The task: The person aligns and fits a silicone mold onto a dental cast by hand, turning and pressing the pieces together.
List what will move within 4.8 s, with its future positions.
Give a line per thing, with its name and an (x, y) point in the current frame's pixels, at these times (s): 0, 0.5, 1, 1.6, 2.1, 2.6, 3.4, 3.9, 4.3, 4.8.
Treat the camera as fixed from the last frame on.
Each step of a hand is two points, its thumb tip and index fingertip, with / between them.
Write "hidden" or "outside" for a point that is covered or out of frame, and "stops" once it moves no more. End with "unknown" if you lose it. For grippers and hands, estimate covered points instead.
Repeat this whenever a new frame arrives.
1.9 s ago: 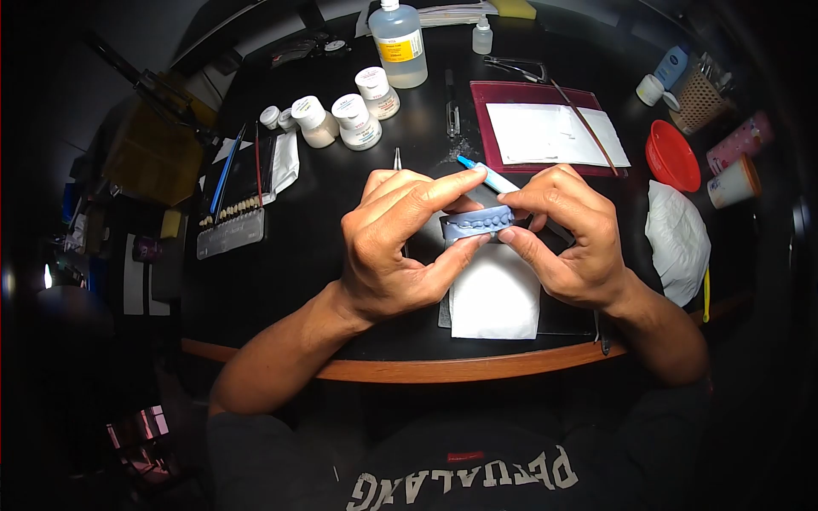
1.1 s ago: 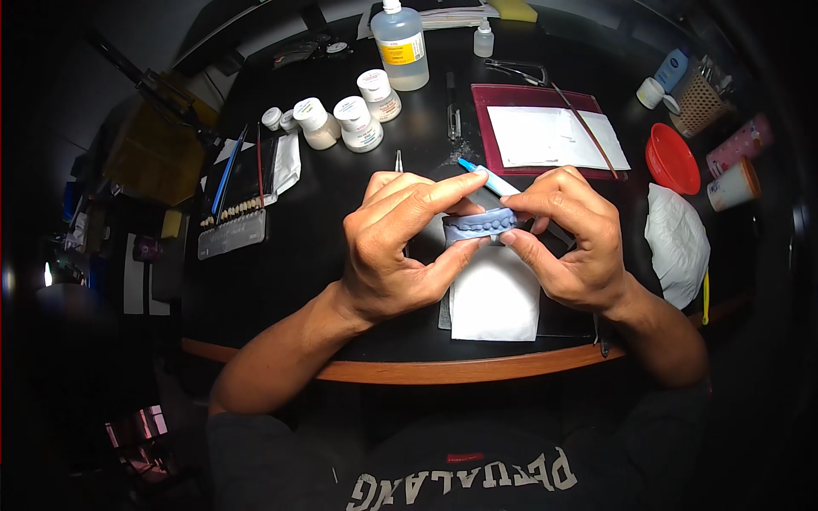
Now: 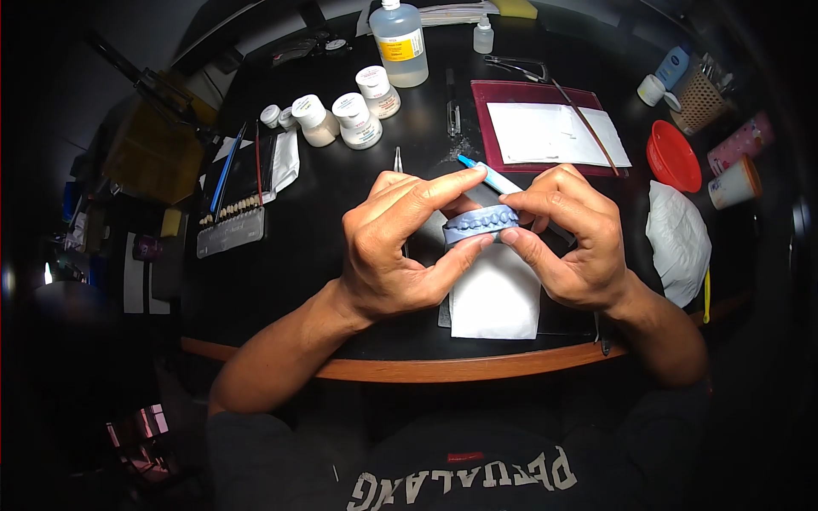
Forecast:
blue dental arch cast (lower jaw): (479, 230) (478, 239) (477, 239) (476, 242) (473, 226) (478, 222) (481, 213) (479, 215) (482, 222) (484, 223)
left hand: (473, 238)/(481, 170) (472, 241)/(491, 181) (476, 243)/(492, 184) (477, 246)/(491, 186) (476, 238)/(483, 173) (478, 235)/(482, 174) (481, 231)/(478, 165) (483, 236)/(482, 165) (486, 238)/(487, 169) (484, 243)/(480, 167)
right hand: (505, 237)/(506, 203) (504, 237)/(499, 206) (503, 239)/(498, 208) (500, 242)/(496, 213) (500, 246)/(503, 221) (503, 247)/(512, 223) (501, 245)/(515, 222) (500, 241)/(510, 222) (504, 248)/(497, 211) (501, 253)/(498, 215)

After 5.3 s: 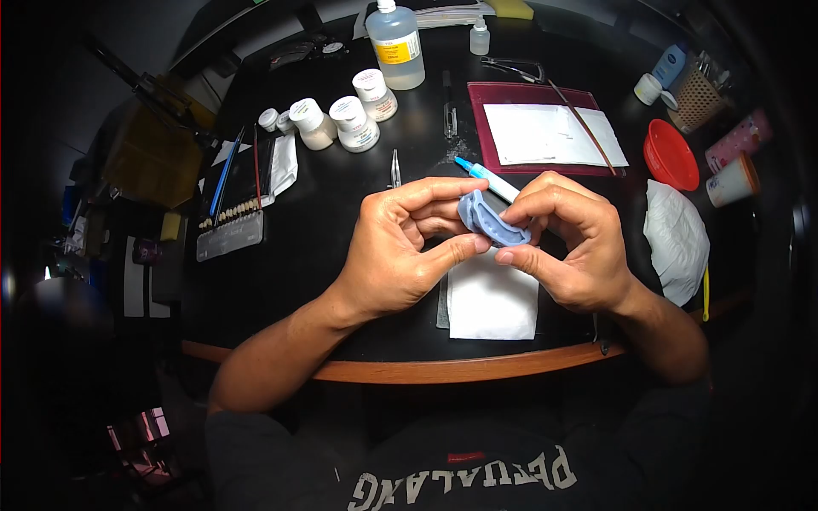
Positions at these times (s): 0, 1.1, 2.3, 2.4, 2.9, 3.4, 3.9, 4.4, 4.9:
blue dental arch cast (upper jaw): (496, 220) (504, 190) (503, 191) (503, 192) (499, 193) (499, 192) (497, 198) (497, 194) (500, 188)
left hand: (483, 244)/(485, 179) (477, 237)/(477, 169) (477, 234)/(475, 164) (476, 235)/(476, 165) (475, 237)/(477, 165) (474, 236)/(477, 163) (478, 237)/(478, 164) stops
right hand: (500, 259)/(501, 223) (520, 220)/(511, 193) (520, 223)/(510, 198) (521, 223)/(510, 198) (521, 221)/(508, 201) stops

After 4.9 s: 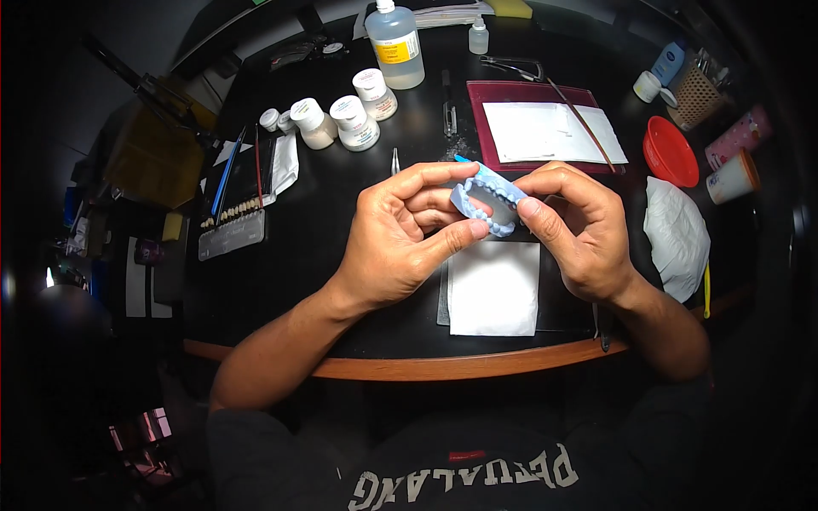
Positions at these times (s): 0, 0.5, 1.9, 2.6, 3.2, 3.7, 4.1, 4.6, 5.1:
blue dental arch cast (upper jaw): (498, 184) (498, 182) (485, 192) (483, 193) (491, 186) (497, 198) (493, 214) (481, 211) (481, 212)
blue dental arch cast (lower jaw): (477, 215) (476, 213) (473, 208) (475, 208) (488, 200) (496, 212) (491, 227) (479, 226) (481, 224)
left hand: (480, 230)/(477, 167) (478, 228)/(474, 163) (470, 215)/(468, 156) (462, 204)/(465, 160) (467, 217)/(471, 178) (468, 230)/(476, 192) (471, 239)/(487, 202) (482, 245)/(469, 200) (475, 239)/(474, 200)
right hand: (519, 211)/(508, 195) (519, 210)/(509, 192) (523, 212)/(503, 195) (509, 232)/(501, 198) (519, 211)/(507, 176) (520, 226)/(516, 192) (505, 239)/(500, 202) (506, 242)/(504, 199) (513, 231)/(512, 200)

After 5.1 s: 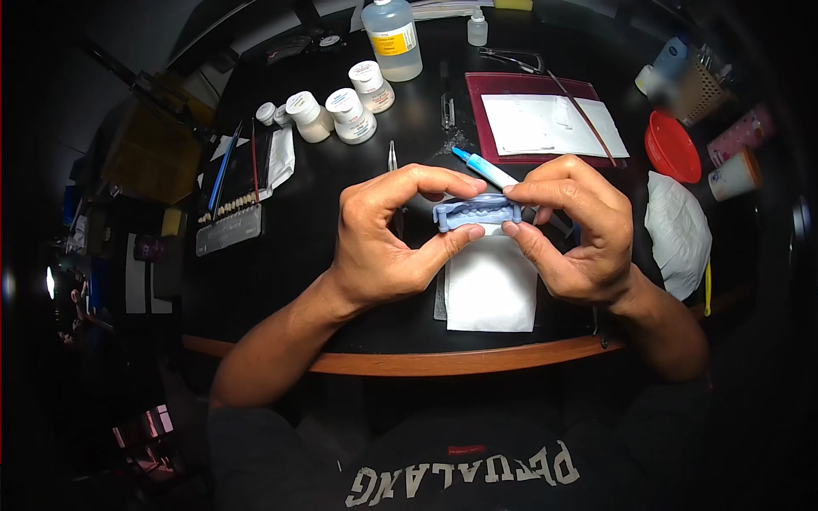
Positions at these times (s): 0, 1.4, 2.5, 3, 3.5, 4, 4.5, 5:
blue dental arch cast (upper jaw): (478, 206) (482, 197) (480, 197) (476, 198) (477, 201) (479, 205) (483, 185) (480, 191)
blue dental arch cast (lower jaw): (478, 218) (483, 209) (481, 211) (477, 211) (478, 215) (479, 218) (485, 197) (482, 202)
right hand: (511, 226)/(510, 194) (511, 215)/(504, 185) (510, 218)/(504, 188) (508, 220)/(498, 189) (509, 223)/(499, 192) (509, 228)/(502, 193) (515, 204)/(506, 174) (512, 210)/(505, 180)

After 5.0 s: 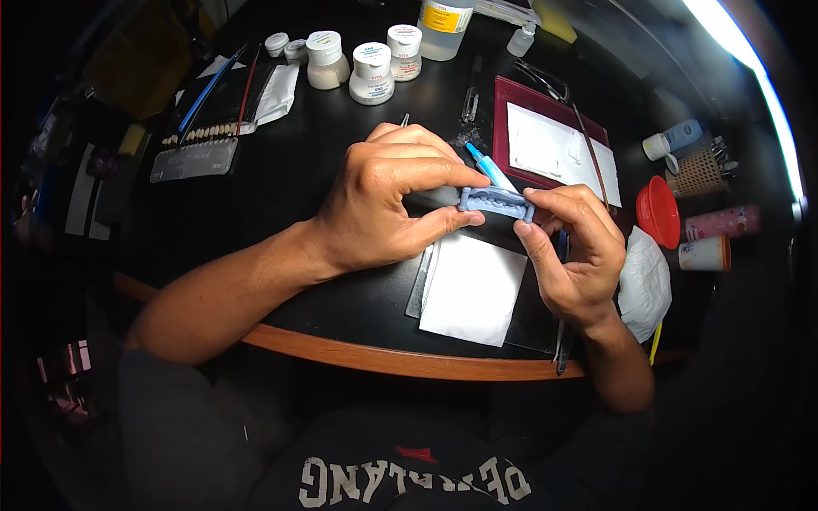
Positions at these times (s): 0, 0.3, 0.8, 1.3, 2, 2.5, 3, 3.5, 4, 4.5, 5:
right hand: (519, 225)/(525, 195) (517, 229)/(522, 196) (516, 228)/(522, 197) (517, 230)/(522, 199) stops

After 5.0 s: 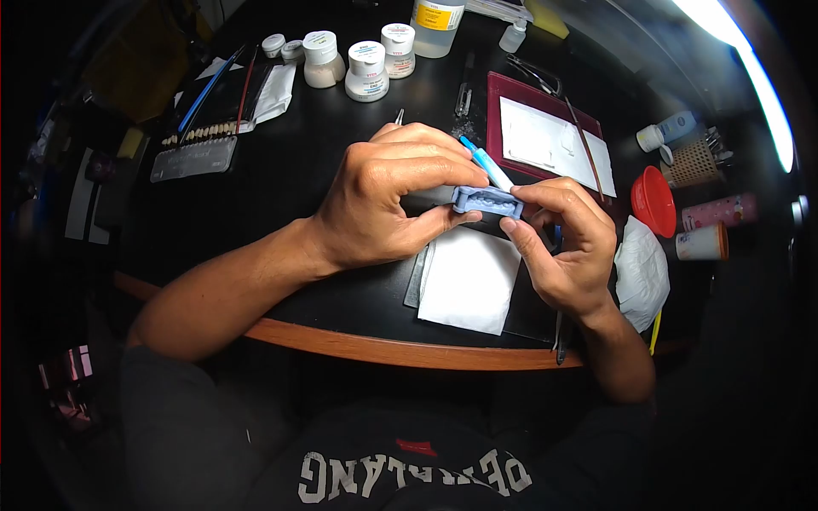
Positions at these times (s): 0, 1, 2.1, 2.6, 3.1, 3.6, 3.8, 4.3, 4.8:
blue dental arch cast (upper jaw): (488, 195) (470, 211) (490, 220) (490, 222) (476, 211) (469, 215) (465, 215) (464, 216) (467, 210)
blue dental arch cast (lower jaw): (486, 208) (467, 225) (487, 233) (487, 235) (473, 225) (467, 228) (462, 229) (462, 230) (464, 222)
left hand: (467, 215)/(482, 187) (460, 228)/(499, 178) (463, 234)/(486, 209) (463, 234)/(486, 209) (464, 235)/(506, 164) (460, 232)/(505, 169) stops
right hand: (507, 223)/(512, 193) (493, 240)/(498, 199) (492, 244)/(498, 209) stops

